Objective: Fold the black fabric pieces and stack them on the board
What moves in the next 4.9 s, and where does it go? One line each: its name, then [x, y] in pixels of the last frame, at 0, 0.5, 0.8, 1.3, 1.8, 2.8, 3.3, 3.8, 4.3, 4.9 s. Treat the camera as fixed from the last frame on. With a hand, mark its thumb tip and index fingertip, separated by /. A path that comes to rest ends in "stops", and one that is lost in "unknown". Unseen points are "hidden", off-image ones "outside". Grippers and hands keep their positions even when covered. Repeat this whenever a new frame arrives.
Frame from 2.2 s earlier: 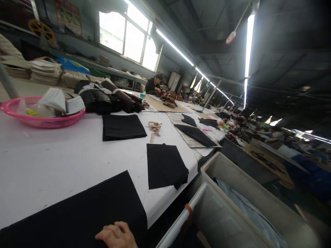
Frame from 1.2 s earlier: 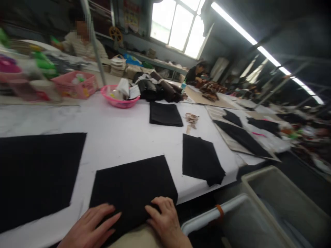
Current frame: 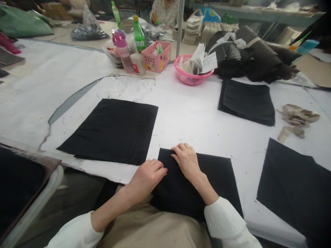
black fabric piece: [194, 187] [195, 185] [195, 185] [195, 183] stops
left hand: [165, 174]/[167, 172] [166, 152]/[167, 150] [168, 151]/[166, 150] [164, 150]/[164, 151] [162, 152]/[164, 152] [162, 152]/[164, 151] [158, 154]/[162, 151] [164, 156]/[169, 151] [163, 157]/[170, 151] [166, 158]/[173, 151]
right hand: [173, 155]/[172, 151] [173, 154]/[174, 151] [173, 154]/[174, 152] [174, 151]/[172, 152] [173, 152]/[170, 151] [173, 153]/[167, 149] [172, 154]/[168, 150] [173, 153]/[169, 150] [180, 154]/[175, 152] [182, 154]/[177, 151]

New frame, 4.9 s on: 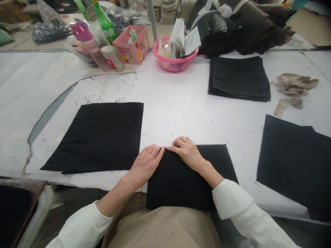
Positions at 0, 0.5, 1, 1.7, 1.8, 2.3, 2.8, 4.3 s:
left hand: [157, 157]/[164, 148] [158, 157]/[167, 148] [163, 156]/[173, 148] [169, 155]/[179, 147] [169, 155]/[180, 148] [174, 154]/[185, 148] [179, 154]/[190, 149] [186, 154]/[197, 148]
right hand: [173, 150]/[168, 148] [179, 150]/[175, 148] [182, 150]/[178, 148] [189, 150]/[185, 148] [192, 149]/[187, 148] [194, 150]/[189, 148] [199, 150]/[194, 148] [207, 151]/[202, 149]

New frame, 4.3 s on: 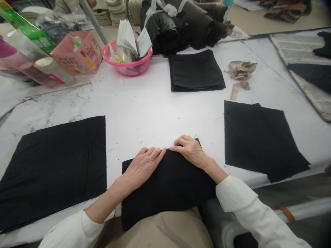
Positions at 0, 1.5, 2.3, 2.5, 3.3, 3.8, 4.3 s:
left hand: [156, 159]/[165, 149] [164, 156]/[172, 149] [169, 155]/[177, 148] [171, 154]/[180, 146] [178, 151]/[183, 148] [181, 149]/[186, 145] [183, 149]/[189, 144]
right hand: [175, 149]/[171, 149] [182, 148]/[178, 147] [189, 146]/[185, 146] [190, 146]/[184, 145] [195, 144]/[188, 144] [199, 143]/[192, 142] [201, 142]/[195, 140]

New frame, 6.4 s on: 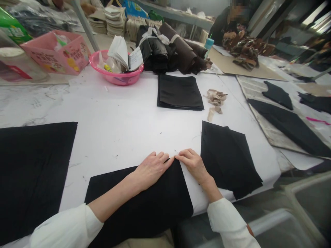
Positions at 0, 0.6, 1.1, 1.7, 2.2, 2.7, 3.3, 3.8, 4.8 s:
black fabric piece: [137, 203] [136, 206] [135, 206] [135, 206] [135, 206] [135, 206] [135, 205] [134, 208] [138, 215]
left hand: [165, 166]/[174, 159] [164, 165]/[174, 159] [163, 167]/[170, 161] [163, 166]/[171, 160] [163, 166]/[172, 159] [165, 164]/[173, 159] [166, 167]/[175, 161] [157, 178]/[165, 170] [106, 205]/[115, 187]
right hand: [180, 160]/[174, 158] [183, 160]/[175, 156] [181, 162]/[173, 157] [183, 159]/[174, 156] [182, 161]/[173, 157] [183, 161]/[175, 157] [185, 160]/[176, 155] [184, 163]/[173, 157] [161, 165]/[163, 164]

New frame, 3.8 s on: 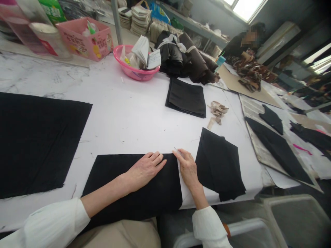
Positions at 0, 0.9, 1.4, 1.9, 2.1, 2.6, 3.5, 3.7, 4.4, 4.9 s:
black fabric piece: [133, 187] [136, 194] [104, 181] [38, 180] hidden outside [2, 148] [6, 149] [20, 146] [20, 148]
left hand: [158, 166]/[166, 161] [111, 179]/[121, 166] [93, 174]/[91, 151] [38, 162]/[72, 151] unknown
right hand: [182, 159]/[174, 151] [162, 156]/[164, 157] unknown

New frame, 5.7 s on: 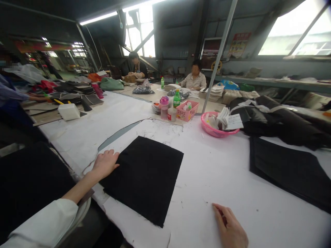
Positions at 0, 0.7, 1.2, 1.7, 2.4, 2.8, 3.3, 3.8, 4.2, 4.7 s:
black fabric piece: [145, 175] [139, 173] [141, 174] [140, 174] [139, 171] [140, 171] [140, 171] [140, 171] [137, 169] [137, 170]
left hand: [120, 163]/[119, 159] [133, 200]/[135, 199] [133, 202]/[134, 201] [133, 201]/[134, 200] [132, 201]/[133, 199] [132, 200]/[133, 197] [131, 198]/[130, 200] [128, 200]/[134, 197] [128, 199]/[133, 198] [126, 201]/[131, 199]
right hand: [216, 210]/[215, 208] [187, 173]/[186, 172] [174, 151]/[172, 152] [170, 149]/[170, 151] [168, 149]/[169, 150] [170, 150]/[170, 148] [170, 150]/[170, 147] [170, 150]/[170, 147] [154, 183]/[152, 181] [145, 217]/[141, 209]

